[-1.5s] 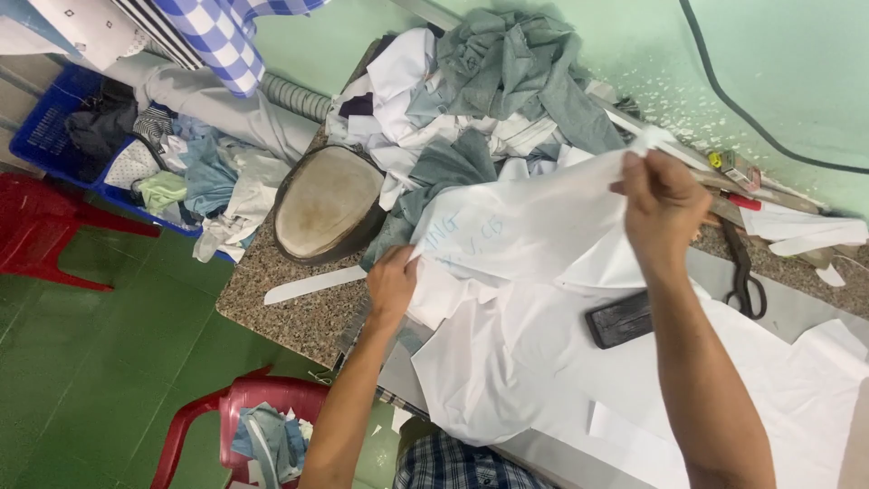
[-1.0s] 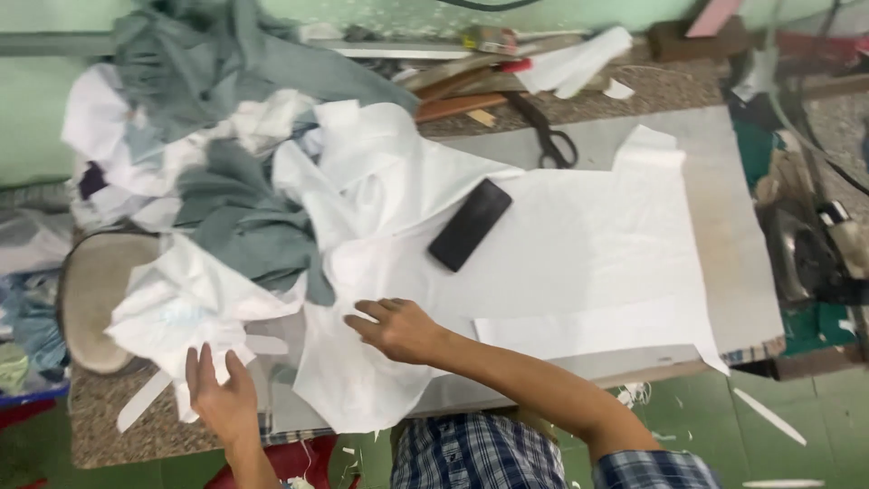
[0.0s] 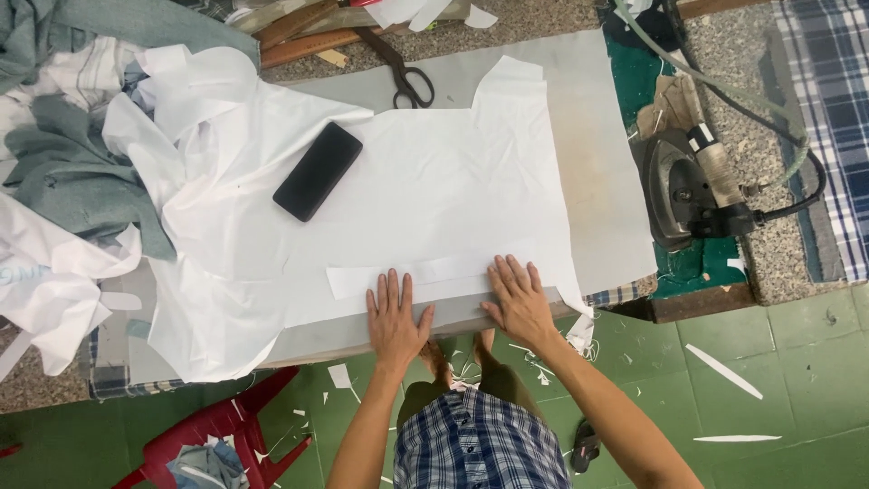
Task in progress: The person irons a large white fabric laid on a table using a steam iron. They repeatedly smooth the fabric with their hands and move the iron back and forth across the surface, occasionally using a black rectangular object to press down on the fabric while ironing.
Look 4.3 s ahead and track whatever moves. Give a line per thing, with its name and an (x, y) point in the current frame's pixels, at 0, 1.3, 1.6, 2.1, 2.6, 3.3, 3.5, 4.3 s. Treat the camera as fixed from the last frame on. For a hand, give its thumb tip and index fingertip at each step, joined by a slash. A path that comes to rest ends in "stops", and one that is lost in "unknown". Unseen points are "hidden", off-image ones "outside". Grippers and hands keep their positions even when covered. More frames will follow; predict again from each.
steam iron: (690, 190) (690, 190) (690, 190) (685, 192) (687, 193) (625, 207) (546, 253) (519, 267)
left hand: (432, 304)/(408, 274) (328, 311)/(295, 287) (441, 319)/(417, 287) (489, 304)/(481, 290) (511, 299)/(490, 267) (468, 308)/(439, 275) (459, 308)/(429, 277) (406, 302)/(375, 285)
right hand: (480, 300)/(488, 268) (487, 278)/(492, 253) (489, 282)/(500, 254) (707, 177)/(736, 151) (699, 170)/(718, 164) (633, 205)/(641, 172) (535, 264)/(534, 235) (541, 297)/(518, 267)

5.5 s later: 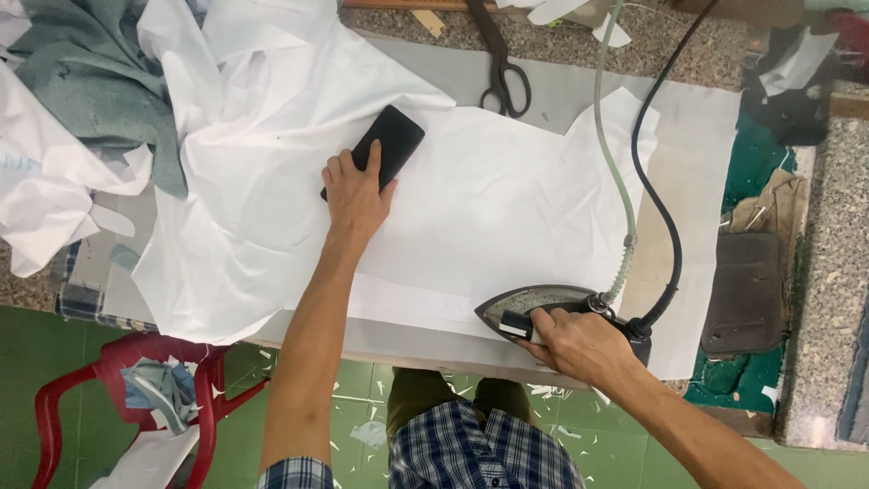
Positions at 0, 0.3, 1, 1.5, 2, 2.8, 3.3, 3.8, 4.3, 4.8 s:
steam iron: (557, 319) (557, 321) (634, 331) (647, 339) (708, 380) (768, 334) stops
black rectangular block: (376, 153) (429, 276) (424, 278) (426, 279) (541, 314) (602, 326) (594, 328) stops
left hand: (394, 182)/(375, 145) (445, 297)/(435, 266) (443, 295)/(422, 271) (437, 297)/(424, 271) (544, 337)/(545, 306) (606, 354)/(585, 310) (520, 324)/(516, 292) (532, 341)/(529, 306) (450, 319)/(437, 285) (512, 355)/(496, 320)
right hand: (528, 342)/(543, 322) (526, 341)/(538, 316) (606, 336)/(629, 317) (618, 343)/(641, 331) (694, 363)/(719, 361) (703, 346)/(750, 303) (569, 329)/(572, 302) (569, 331)/(572, 302) (563, 345)/(570, 309) (695, 324)/(714, 304)

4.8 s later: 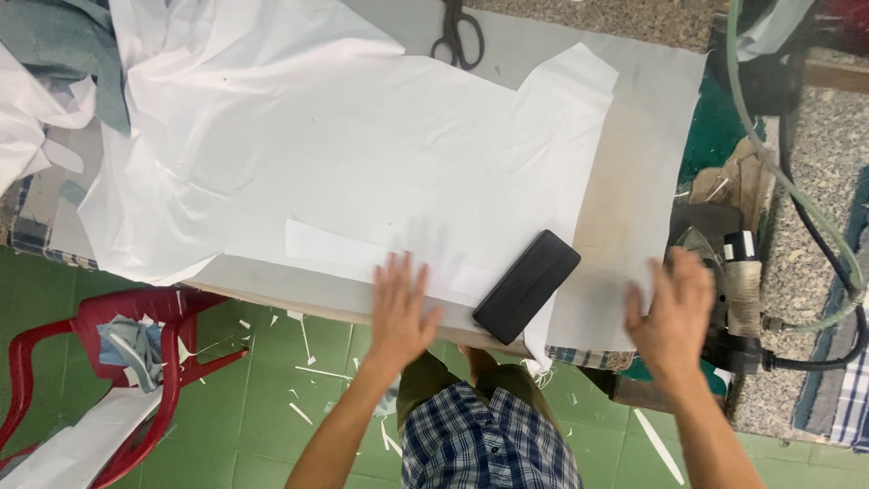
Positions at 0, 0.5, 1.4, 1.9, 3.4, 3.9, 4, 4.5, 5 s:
steam iron: (714, 299) (707, 301) (468, 272) (478, 276) (457, 268) (438, 264) stops
black rectangular block: (527, 287) (500, 206) (450, 126) (450, 126) (450, 126) (450, 126) (450, 126) (452, 129) (530, 261)
left hand: (446, 306)/(425, 265) (466, 235)/(495, 205) (376, 284)/(366, 243) (327, 196)/(302, 164) (353, 277)/(336, 240) (351, 277)/(328, 239) (350, 277)/(324, 238) (358, 276)/(326, 238) (357, 278)/(332, 240)
right hand: (629, 281)/(649, 259) (724, 267)/(726, 274) (424, 287)/(436, 255) (423, 287)/(451, 262) (394, 279)/(411, 253) (368, 282)/(376, 241) (414, 258)/(425, 226) (466, 189)/(474, 149) (531, 293)/(535, 238)

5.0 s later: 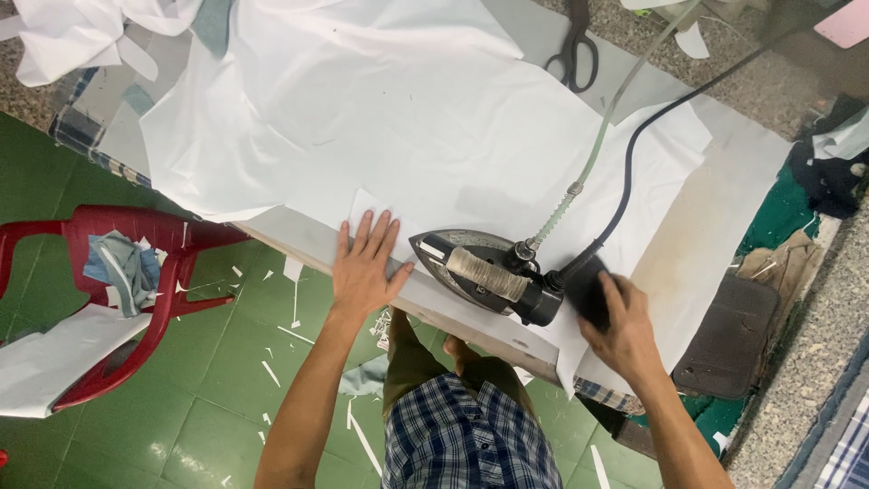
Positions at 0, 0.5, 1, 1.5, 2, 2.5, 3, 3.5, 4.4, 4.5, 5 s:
steam iron: (483, 274) (483, 274) (478, 262) (477, 266) (466, 256) (459, 259) (468, 254) (449, 246) (395, 204) (394, 201) (384, 204)
black rectangular block: (589, 292) (588, 316) (585, 316) (585, 316) (585, 316) (585, 316) (585, 316) (585, 316) (552, 315) (559, 316) (501, 283)
left hand: (414, 264)/(398, 220) (406, 259)/(395, 219) (387, 260)/(368, 218) (381, 256)/(364, 214) (380, 257)/(364, 214) (364, 257)/(341, 220) (366, 251)/(349, 212) (366, 250)/(348, 210) (574, 351)/(553, 319) (587, 360)/(589, 300) (512, 319)/(512, 267)
right hand: (580, 323)/(602, 272) (568, 344)/(559, 305) (456, 280)/(467, 236) (446, 275)/(463, 243) (430, 265)/(452, 239) (527, 307)/(482, 279) (432, 260)/(460, 244) (413, 249)/(441, 229) (333, 197)/(365, 185) (332, 200)/(360, 181) (315, 208)/(350, 191)

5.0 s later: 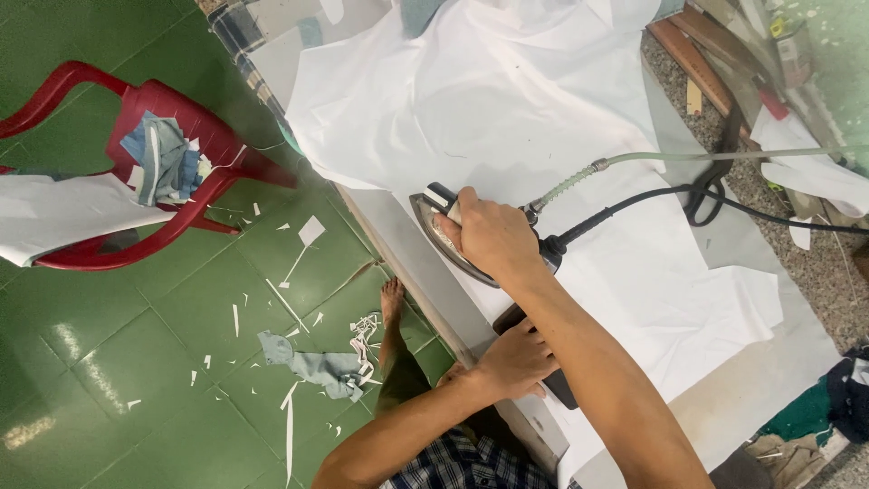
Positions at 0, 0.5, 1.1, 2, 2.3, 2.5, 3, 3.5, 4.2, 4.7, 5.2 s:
steam iron: (478, 236) (479, 234) (478, 236) (475, 232) (462, 207) (458, 203) (570, 231) (523, 299) (530, 313) (532, 321) (531, 313)
black rectangular block: (543, 357) (545, 357) (544, 355) (547, 353) (500, 311) (495, 312) (457, 213) stops
left hand: (541, 397)/(566, 350) (549, 397)/(576, 350) (566, 365)/(555, 341) (542, 376)/(576, 347) (514, 339)/(528, 300) (514, 335)/(530, 302) (462, 237)/(464, 212) (459, 223)/(467, 209) stops
right hand: (437, 217)/(471, 216) (438, 217)/(474, 218) (439, 219)/(473, 218) (431, 224)/(466, 208) (411, 203)/(443, 192) (408, 198)/(438, 188) (541, 217)/(578, 200) (487, 290)/(518, 286) (496, 311)/(526, 274) (619, 407)/(622, 398) (500, 304)/(522, 300)

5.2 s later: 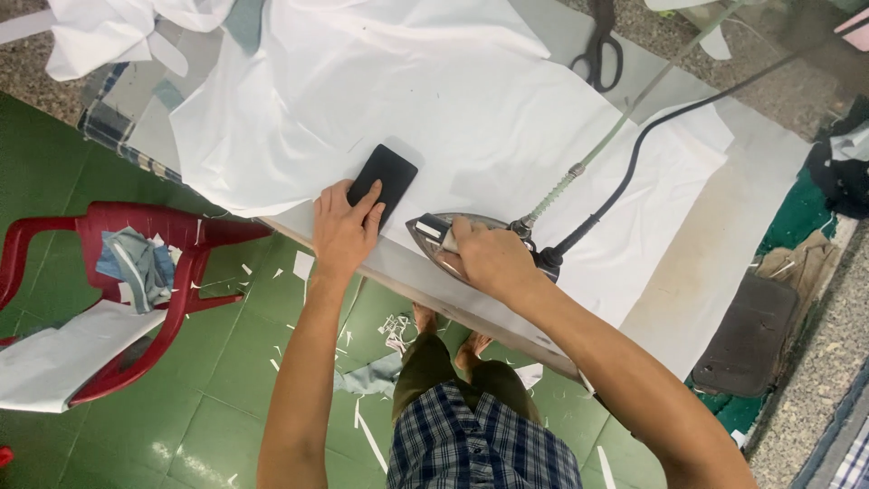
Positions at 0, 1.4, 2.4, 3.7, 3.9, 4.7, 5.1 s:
steam iron: (478, 249) (514, 269) (515, 271) (587, 311) (585, 316) (575, 292) (596, 291)
black rectangular block: (375, 190) (380, 218) (380, 218) (380, 218) (380, 218) (373, 181) (425, 228)
left hand: (380, 202)/(379, 185) (634, 320)/(599, 303) (629, 321)/(599, 303) (589, 394)/(575, 386) (526, 410)/(512, 404) (403, 199)/(363, 161) (422, 254)/(449, 227)
right hand: (443, 254)/(465, 240) (475, 265)/(490, 251) (470, 273)/(492, 257) (553, 315)/(579, 302) (553, 320)/(579, 301) (610, 344)/(605, 296) (560, 320)/(564, 281)

